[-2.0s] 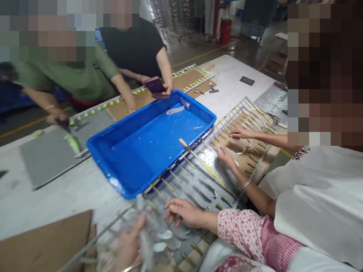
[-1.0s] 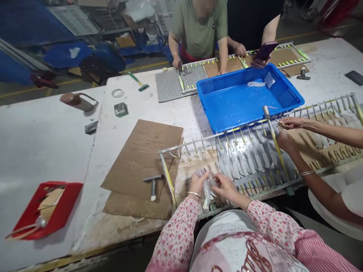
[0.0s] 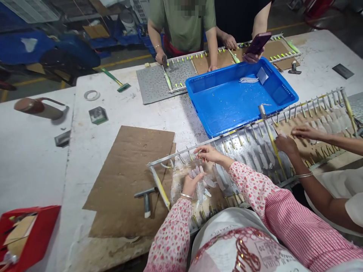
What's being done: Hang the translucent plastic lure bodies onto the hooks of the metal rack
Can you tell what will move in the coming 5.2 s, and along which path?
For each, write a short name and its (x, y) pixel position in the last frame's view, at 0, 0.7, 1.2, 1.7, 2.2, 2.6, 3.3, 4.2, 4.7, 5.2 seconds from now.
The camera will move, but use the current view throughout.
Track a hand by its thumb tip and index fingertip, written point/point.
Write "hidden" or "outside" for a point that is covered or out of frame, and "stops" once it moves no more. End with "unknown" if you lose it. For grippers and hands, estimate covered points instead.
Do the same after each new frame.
bunch of translucent plastic lure bodies: (199, 186) (198, 185) (199, 190) (205, 195) (207, 199) (209, 199) (201, 194) (189, 188) stops
translucent plastic lure body: (209, 178) (208, 180) (206, 182) (210, 186) (212, 185) (212, 186) hidden hidden hidden hidden
left hand: (203, 173)/(204, 172) (204, 173)/(204, 169) (208, 180)/(204, 181) (213, 183)/(207, 182) (215, 184)/(209, 184) (216, 185)/(210, 185) (205, 179)/(202, 176) (195, 176)/(193, 175) stops
right hand: (199, 156)/(194, 154) (200, 155)/(197, 154) (218, 202)/(220, 204) (219, 205)/(217, 203) (218, 203)/(216, 202) (218, 204)/(217, 203) (205, 195)/(204, 193) (192, 160)/(186, 158) stops

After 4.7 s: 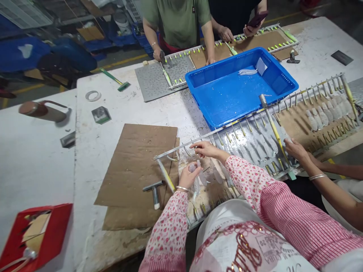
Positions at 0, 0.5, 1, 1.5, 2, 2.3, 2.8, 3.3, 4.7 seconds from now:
bunch of translucent plastic lure bodies: (195, 177) (195, 177) (195, 175) (202, 182) (206, 188) (207, 189) (206, 188) (206, 188) (190, 185)
translucent plastic lure body: (208, 173) (208, 174) (208, 173) (209, 177) (211, 177) (211, 180) (211, 179) (211, 180) hidden
left hand: (201, 167)/(199, 164) (201, 167)/(200, 165) (203, 166)/(201, 164) (208, 172)/(205, 171) (211, 175)/(207, 174) (211, 175)/(208, 175) (210, 175)/(207, 175) (211, 176)/(207, 175) (193, 171)/(192, 173)
right hand: (196, 151)/(190, 149) (197, 150)/(190, 149) (197, 150)/(190, 149) (219, 202)/(222, 200) (220, 197)/(216, 196) (219, 196)/(216, 195) (219, 197)/(216, 197) (218, 198)/(215, 197) (193, 163)/(189, 160)

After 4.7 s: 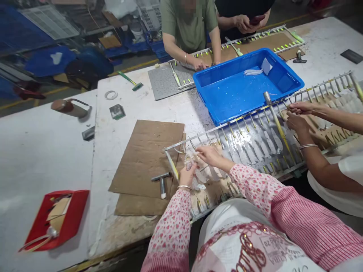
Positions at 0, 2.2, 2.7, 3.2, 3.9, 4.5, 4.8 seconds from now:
bunch of translucent plastic lure bodies: (195, 176) (200, 180) (201, 180) (200, 180) (198, 181) (192, 182) (185, 176)
translucent plastic lure body: (200, 174) (207, 177) (207, 178) (206, 178) (206, 177) hidden hidden
left hand: (197, 162)/(196, 165) (205, 169)/(204, 171) (205, 168)/(204, 171) unknown
right hand: (198, 155)/(195, 153) (214, 195)/(215, 193) (213, 197)/(215, 195) (212, 198)/(214, 196) (212, 190)/(212, 191) (194, 179)/(197, 182) (185, 159)/(185, 158)

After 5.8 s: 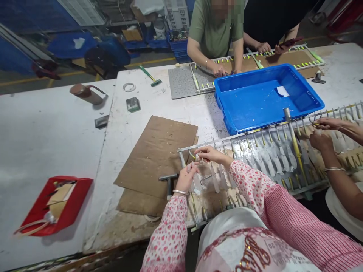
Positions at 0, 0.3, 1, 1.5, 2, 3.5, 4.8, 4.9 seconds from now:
bunch of translucent plastic lure bodies: (195, 181) (199, 182) (202, 185) (200, 184) (201, 183) (203, 184) (204, 189) (204, 188)
left hand: (197, 165)/(198, 164) (204, 169)/(205, 168) (209, 172)/(209, 170) (204, 169)/(206, 167) (204, 170)/(206, 168) (209, 174)/(208, 176) (209, 179)/(207, 183) (209, 179)/(207, 182)
right hand: (198, 156)/(194, 155) (197, 156)/(194, 155) (198, 156)/(194, 155) (198, 156)/(193, 155) (198, 156)/(193, 154) (215, 199)/(217, 201) (212, 209)/(213, 209) (212, 209)/(213, 210)

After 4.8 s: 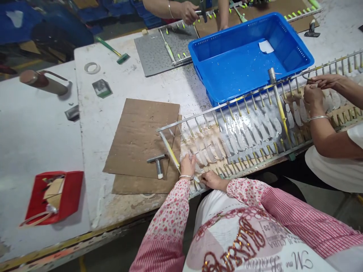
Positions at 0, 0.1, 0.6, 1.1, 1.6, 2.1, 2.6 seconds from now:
translucent plastic lure body: hidden hidden (182, 162) (177, 154) (178, 152) (179, 155) (186, 160)
left hand: (195, 155)/(193, 159) (194, 155)/(193, 159) (179, 151)/(179, 156) (170, 148)/(176, 149) (171, 147)/(177, 147) (176, 149)/(179, 150) (184, 150)/(185, 153)
right hand: (201, 181)/(203, 182) (201, 182)/(203, 182) (185, 147)/(183, 148) (168, 137)/(165, 138) stops

